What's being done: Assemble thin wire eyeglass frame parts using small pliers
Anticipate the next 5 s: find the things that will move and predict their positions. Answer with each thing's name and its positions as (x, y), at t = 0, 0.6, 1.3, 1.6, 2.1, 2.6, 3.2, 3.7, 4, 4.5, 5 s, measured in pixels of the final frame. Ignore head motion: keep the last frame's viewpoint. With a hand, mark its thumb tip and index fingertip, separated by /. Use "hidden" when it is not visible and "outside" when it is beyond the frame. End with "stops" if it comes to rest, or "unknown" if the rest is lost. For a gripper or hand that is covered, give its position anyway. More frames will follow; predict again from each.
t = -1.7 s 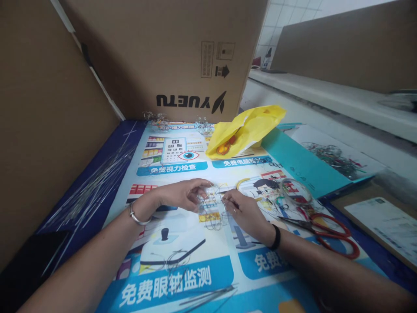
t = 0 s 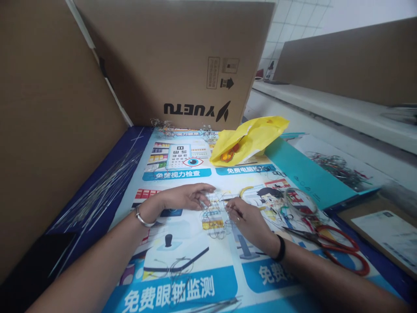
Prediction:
left hand: (204, 211)/(216, 191) (206, 208)/(215, 190) (207, 208)/(216, 195) (206, 207)/(216, 195) (211, 197)/(216, 196) (214, 198)/(222, 192) (215, 201)/(224, 195) (214, 200)/(223, 195) (214, 201)/(222, 194) (214, 201)/(221, 196) (211, 203)/(219, 197)

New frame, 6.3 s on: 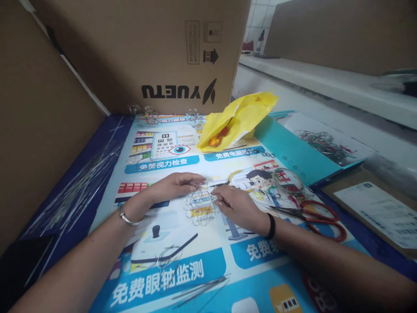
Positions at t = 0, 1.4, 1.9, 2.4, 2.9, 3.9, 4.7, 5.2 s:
left hand: (196, 190)/(206, 181) (174, 219)/(192, 216) (173, 220)/(193, 216) (172, 221)/(191, 213) (172, 211)/(183, 214) (176, 187)/(188, 183) (187, 184)/(200, 184) (189, 184)/(200, 185)

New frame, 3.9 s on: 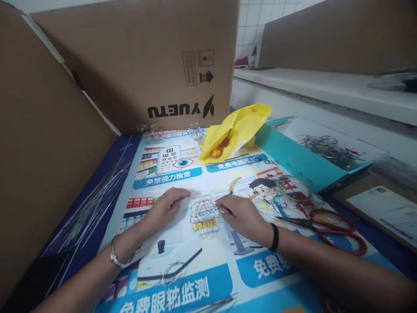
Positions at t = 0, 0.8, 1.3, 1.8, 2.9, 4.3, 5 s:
left hand: (180, 201)/(191, 196) (190, 197)/(202, 196) (192, 197)/(202, 197) (191, 199)/(204, 200) stops

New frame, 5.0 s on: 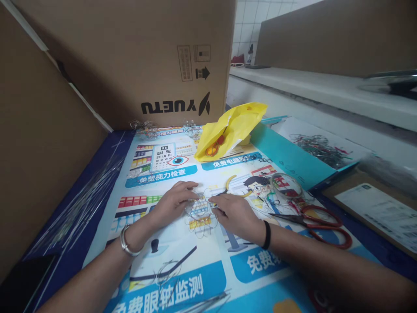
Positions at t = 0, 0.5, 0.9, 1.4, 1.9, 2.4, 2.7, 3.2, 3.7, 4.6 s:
left hand: (188, 198)/(200, 200) (188, 198)/(200, 199) (189, 199)/(200, 200) (188, 199)/(200, 200) (186, 197)/(196, 196) (179, 206)/(187, 205) (181, 210)/(189, 209) (183, 214)/(190, 211) (177, 210)/(184, 209) (175, 231)/(187, 233)
right hand: (215, 208)/(209, 202) (216, 209)/(209, 203) (215, 209)/(209, 202) (216, 209)/(209, 203) (216, 210)/(209, 203) (216, 210)/(210, 204) (213, 208)/(210, 205) (218, 209)/(215, 210) (220, 210)/(218, 211) (224, 211)/(226, 213)

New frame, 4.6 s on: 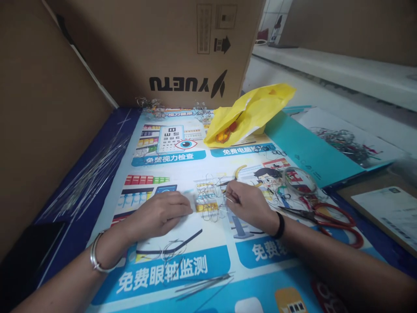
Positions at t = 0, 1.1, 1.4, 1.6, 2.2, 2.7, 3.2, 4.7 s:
left hand: (182, 213)/(194, 216) (180, 208)/(199, 206) (182, 206)/(201, 204) (183, 205)/(201, 203) (200, 189)/(203, 185) (206, 192)/(210, 180) (205, 194)/(210, 178) (205, 194)/(211, 176)

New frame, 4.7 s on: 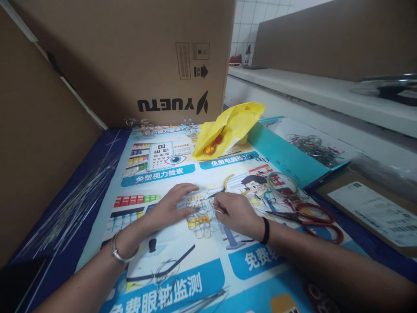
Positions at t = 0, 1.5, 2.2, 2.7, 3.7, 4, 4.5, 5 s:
thin silver wire frame assembly: (201, 217) (202, 216) (199, 215) (200, 215) (202, 214) (202, 215) (198, 208) (199, 213)
left hand: (195, 208)/(200, 189) (187, 204)/(202, 193) (169, 203)/(183, 207) (166, 199)/(175, 209) (192, 217)/(198, 207) (194, 215)/(202, 210) (187, 210)/(194, 210) (192, 215)/(198, 215)
right hand: (220, 210)/(220, 210) (221, 210)/(219, 210) (220, 210)/(220, 210) (220, 210)/(220, 210) (220, 207)/(217, 208) (216, 207)/(215, 208) (220, 207)/(218, 210) (213, 214)/(209, 213)

